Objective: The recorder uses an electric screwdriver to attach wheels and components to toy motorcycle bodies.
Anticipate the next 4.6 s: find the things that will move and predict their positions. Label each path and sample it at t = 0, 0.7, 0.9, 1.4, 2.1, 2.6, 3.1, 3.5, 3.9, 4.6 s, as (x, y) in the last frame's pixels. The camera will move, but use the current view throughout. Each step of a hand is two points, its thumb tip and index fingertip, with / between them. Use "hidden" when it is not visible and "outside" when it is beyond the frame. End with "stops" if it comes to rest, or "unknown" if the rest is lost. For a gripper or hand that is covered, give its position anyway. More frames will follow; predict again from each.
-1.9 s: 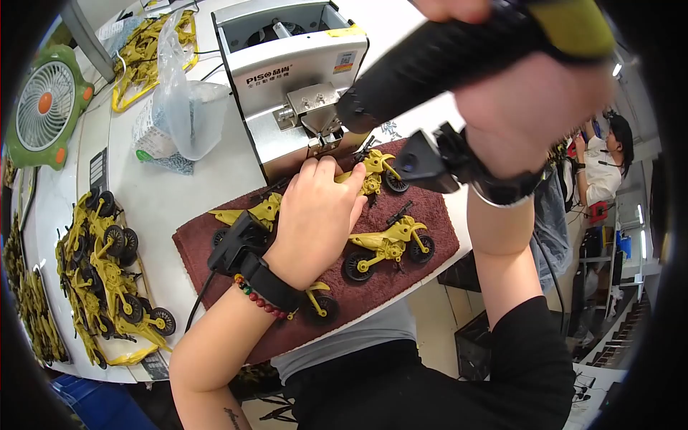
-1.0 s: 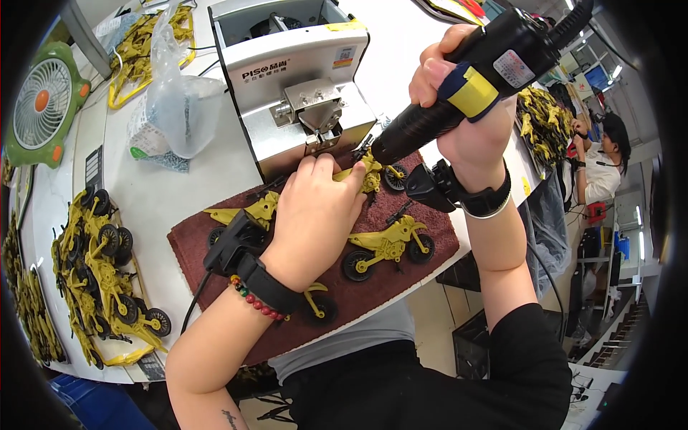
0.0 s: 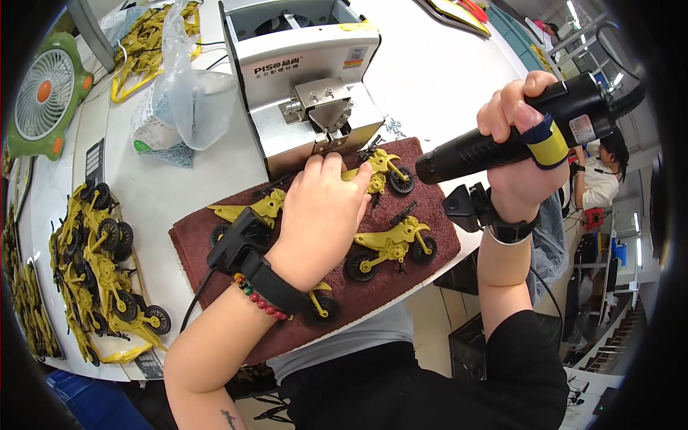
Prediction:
black electric screwdriver: (521, 131) (521, 113) (522, 101) (433, 35) (465, 137) (476, 40) (476, 45) (442, 86) (423, 84) (465, 39)
left hand: (362, 199)/(365, 170) (357, 197)/(363, 169) (356, 198)/(364, 168) (441, 247)/(409, 178) (448, 255)/(427, 189) (432, 251)/(412, 180) (433, 254)/(414, 185) (436, 253)/(420, 182) (433, 259)/(415, 193) (394, 271)/(392, 235)
right hand: (522, 105)/(531, 82) (503, 100)/(506, 70) (552, 87)/(536, 39) outside (394, 172)/(431, 109) unknown

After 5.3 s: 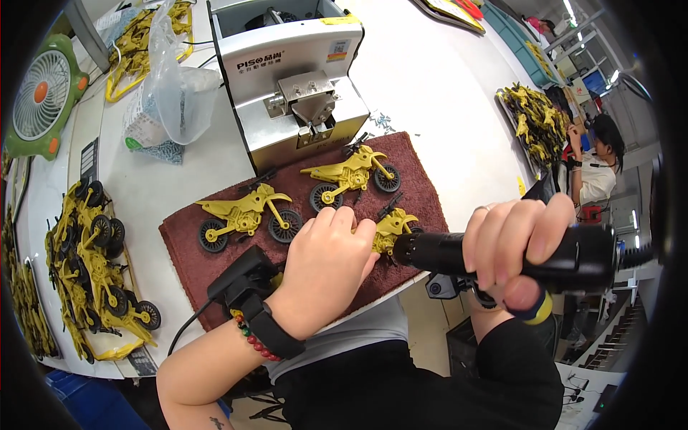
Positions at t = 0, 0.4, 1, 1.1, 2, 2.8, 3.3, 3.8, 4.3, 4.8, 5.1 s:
black electric screwdriver: (511, 255) (503, 245) (481, 91) (530, 175) (510, 217) (388, 21) (542, 231) (526, 244) (550, 231) (526, 248) (523, 249)
left hand: (369, 258)/(365, 234) (372, 256)/(366, 235) (369, 256)/(363, 235) (375, 257)/(369, 236) (365, 255)/(369, 229) (370, 252)/(368, 225) (368, 251)/(366, 228) (370, 254)/(370, 228) (366, 254)/(369, 225) (402, 241)/(409, 232) (388, 236)/(402, 228)
right hand: (510, 297)/(546, 246) (506, 304)/(546, 238) (531, 80)/(483, 29) (567, 209)/(582, 130) (507, 241)/(541, 187) unknown

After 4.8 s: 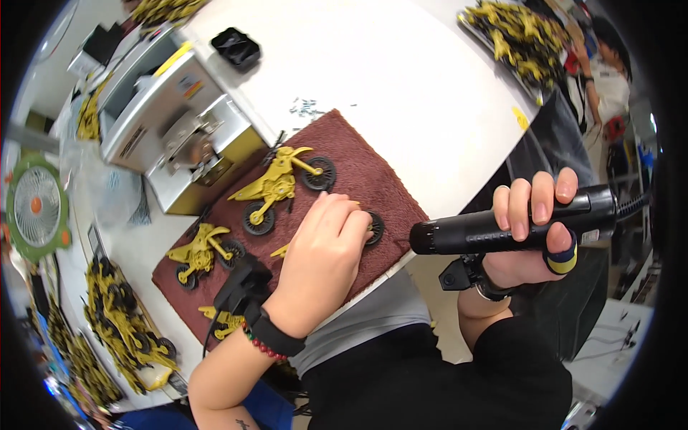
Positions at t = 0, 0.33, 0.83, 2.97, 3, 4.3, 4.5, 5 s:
black electric screwdriver: (516, 223) (519, 217) (526, 213) (515, 241) (513, 242) (468, 243) (463, 252) (449, 260)
left hand: (364, 233)/(365, 224) (350, 231)/(359, 220) (340, 234)/(349, 224) (356, 228)/(356, 220) (358, 228)/(357, 220) stops
right hand: (561, 238)/(567, 187) (551, 232)/(556, 195) (543, 238)/(550, 201) (586, 288)/(605, 230) (583, 295)/(605, 234) (530, 308)/(570, 233) (518, 325)/(566, 260) (487, 344)/(542, 276)

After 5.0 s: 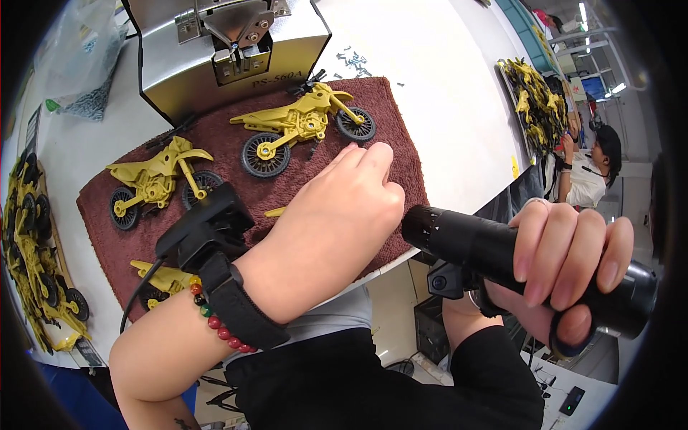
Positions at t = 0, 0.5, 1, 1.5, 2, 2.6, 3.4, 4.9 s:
black electric screwdriver: (529, 263) (573, 236) (585, 187) hidden (536, 284) (429, 394) hidden (568, 175)
left hand: (373, 211)/(376, 206) (373, 329)/(413, 298) (415, 309)/(420, 268) (381, 236)/(389, 189) (383, 236)/(384, 191) (386, 232)/(388, 189) (384, 237)/(387, 193) (393, 241)/(390, 190)
right hand: (568, 333)/(605, 278) (625, 295)/(644, 252) unknown

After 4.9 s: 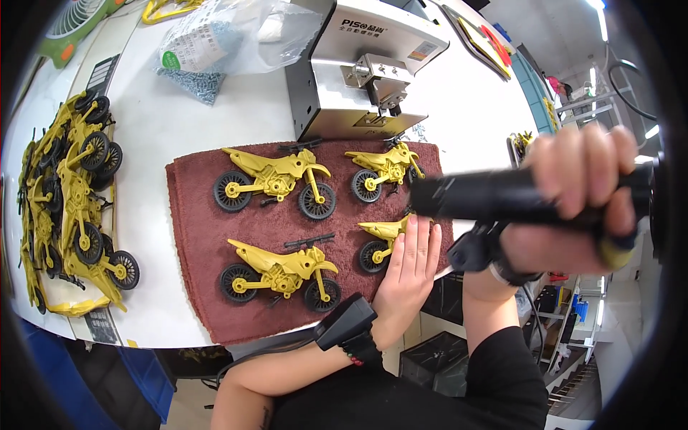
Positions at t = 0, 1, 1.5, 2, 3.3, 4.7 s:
black electric screwdriver: (537, 196) (430, 336) (409, 360) (560, 117) (435, 304) (463, 335)
left hand: (424, 264)/(429, 225) (346, 313)/(330, 253) (346, 310)/(331, 254) (342, 313)/(336, 261) (337, 317)/(329, 265) (337, 314)/(332, 264)
right hand: (619, 211)/(622, 166) outside/(567, 346) outside/(470, 402) unknown

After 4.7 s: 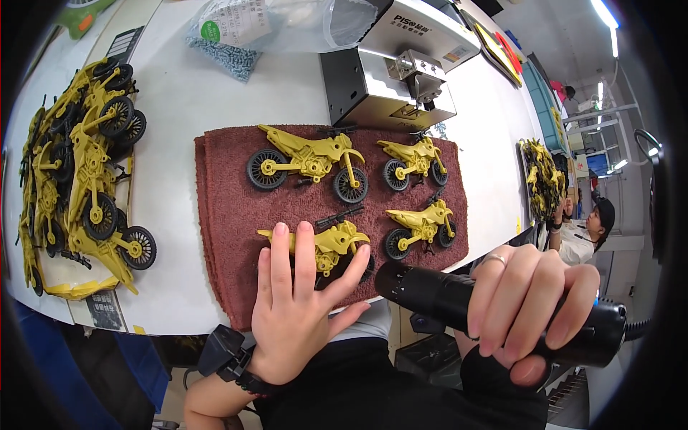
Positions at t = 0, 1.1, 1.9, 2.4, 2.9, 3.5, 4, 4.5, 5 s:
black electric screwdriver: (503, 307) (536, 265) (547, 80) (459, 356) (398, 373) (583, 115) (547, 144) (435, 252) (415, 278)
left hand: (357, 302)/(359, 250) (354, 300)/(365, 245) (370, 288)/(377, 229) (371, 263)/(373, 221) (380, 260)/(380, 221) (371, 270)/(382, 226) (372, 266)/(382, 226) (382, 261)/(372, 233) (375, 277)/(374, 242)
right hand: (514, 381)/(560, 331) (554, 354)/(601, 297) (589, 54)/(583, 39) outside/(554, 399) outside/(493, 425) unknown

